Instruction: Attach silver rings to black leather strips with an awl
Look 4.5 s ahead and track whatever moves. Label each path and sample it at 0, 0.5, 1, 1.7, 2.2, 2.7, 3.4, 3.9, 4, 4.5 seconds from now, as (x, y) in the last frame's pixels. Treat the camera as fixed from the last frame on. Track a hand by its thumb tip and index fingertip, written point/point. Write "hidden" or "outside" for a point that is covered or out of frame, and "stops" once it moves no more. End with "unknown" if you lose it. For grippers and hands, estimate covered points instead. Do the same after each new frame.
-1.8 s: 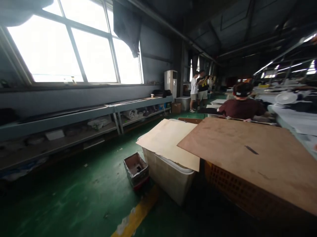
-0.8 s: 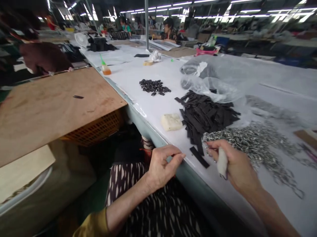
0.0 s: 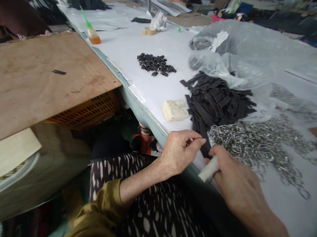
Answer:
awl with white wrapped handle: (210, 169) (210, 163) (217, 167) (260, 166) (227, 157) (244, 173) (233, 176) (241, 185) (235, 188) (227, 188)
black leather strip: (206, 151) (208, 152) (209, 153) (192, 142) (204, 148) (217, 159) (213, 157) (208, 154) (205, 151) (208, 159)
silver ring: hidden hidden hidden hidden hidden (227, 153) (215, 149) (209, 151) (206, 146) hidden
left hand: (204, 140)/(206, 145) (207, 148)/(210, 154) (203, 147)/(207, 151) (197, 133)/(195, 137) (213, 147)/(213, 154) (213, 165)/(220, 166) (210, 163)/(217, 146) (214, 158)/(219, 148) (210, 152)/(214, 145) (209, 148)/(207, 147)
right hand: (216, 165)/(210, 159) (215, 163)/(213, 157) (219, 163)/(219, 159) (245, 157)/(252, 156) (232, 156)/(228, 151) (232, 158)/(237, 158) (225, 162)/(222, 163) (224, 165)/(231, 170) (220, 167)/(225, 173) (215, 168)/(221, 175)

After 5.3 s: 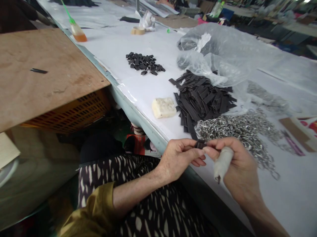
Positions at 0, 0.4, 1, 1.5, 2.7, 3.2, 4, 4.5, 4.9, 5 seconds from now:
awl with white wrapped handle: (224, 162) (222, 162) (208, 146) (207, 145) (203, 142) (229, 136) (214, 94) (188, 97) (182, 100) (183, 100)
black leather strip: (201, 145) (199, 143) (187, 135) (187, 133) (184, 131) (180, 128) (165, 124) (162, 121) stops
left hand: (210, 151)/(208, 153) (205, 148)/(204, 153) (191, 140)/(191, 135) (197, 137)/(195, 138) (192, 133)/(189, 136) (187, 129)/(185, 134) (172, 122)/(171, 128) (168, 117)/(169, 123) stops
right hand: (206, 147)/(215, 150) (205, 146)/(213, 148) (190, 135)/(200, 137) (191, 134)/(199, 137) (188, 134)/(196, 136) (200, 127)/(206, 133) (178, 97)/(189, 98) (166, 99)/(172, 105) (163, 103)/(169, 106) (163, 102)/(169, 105)

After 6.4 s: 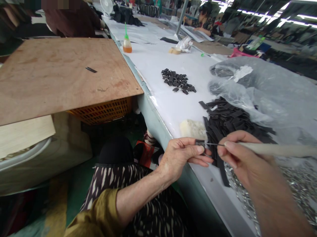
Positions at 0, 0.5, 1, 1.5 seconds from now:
awl with white wrapped handle: (267, 149) (260, 153) (258, 153) (278, 144)
right hand: (224, 141)/(227, 145) (218, 146)/(222, 147) (219, 149)/(224, 149) (251, 136)/(260, 143)

